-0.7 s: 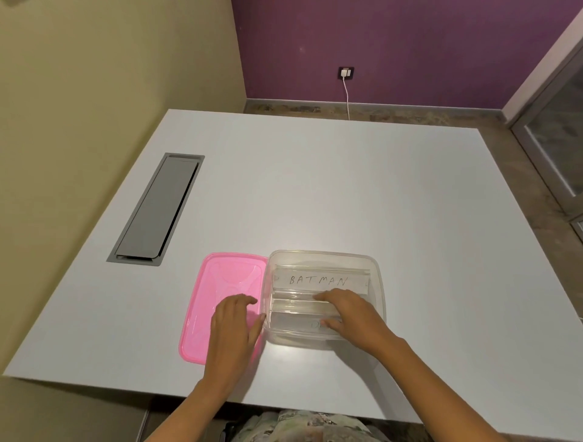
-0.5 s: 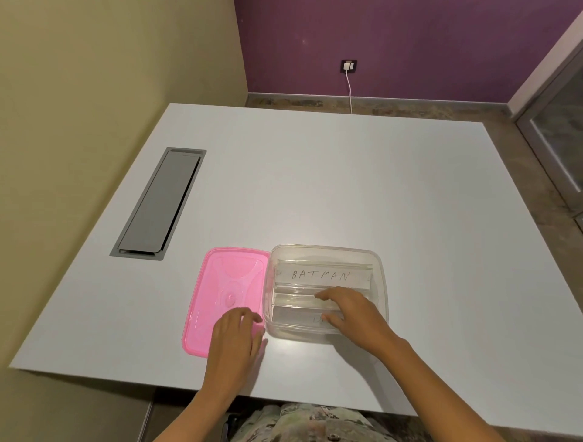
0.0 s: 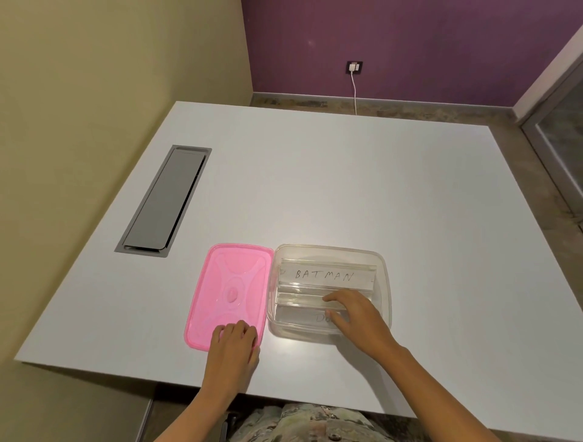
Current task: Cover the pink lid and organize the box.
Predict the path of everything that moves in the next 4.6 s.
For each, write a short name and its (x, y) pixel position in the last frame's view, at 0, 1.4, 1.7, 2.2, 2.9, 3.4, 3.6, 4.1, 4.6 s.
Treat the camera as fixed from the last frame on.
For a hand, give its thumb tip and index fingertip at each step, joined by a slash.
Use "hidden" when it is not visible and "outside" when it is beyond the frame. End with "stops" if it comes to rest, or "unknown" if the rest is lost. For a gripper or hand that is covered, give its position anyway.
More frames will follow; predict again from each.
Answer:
pink plastic lid: (231, 296) (319, 271) (338, 281) (332, 282) (330, 283) stops
left hand: (252, 359)/(249, 353) (253, 215)/(268, 217) (273, 228)/(289, 233) (275, 241)/(281, 246) (279, 250)/(277, 239) (285, 259)/(270, 244) (285, 261)/(272, 248) (257, 270)/(260, 279) (254, 277)/(259, 285)
right hand: (328, 310)/(324, 300) (393, 274)/(380, 286) (406, 287)/(396, 291) (394, 279)/(388, 282) (391, 295)/(390, 281) (383, 292)/(388, 284) (387, 289)/(385, 293) (409, 302)/(387, 312) (403, 305)/(387, 312)

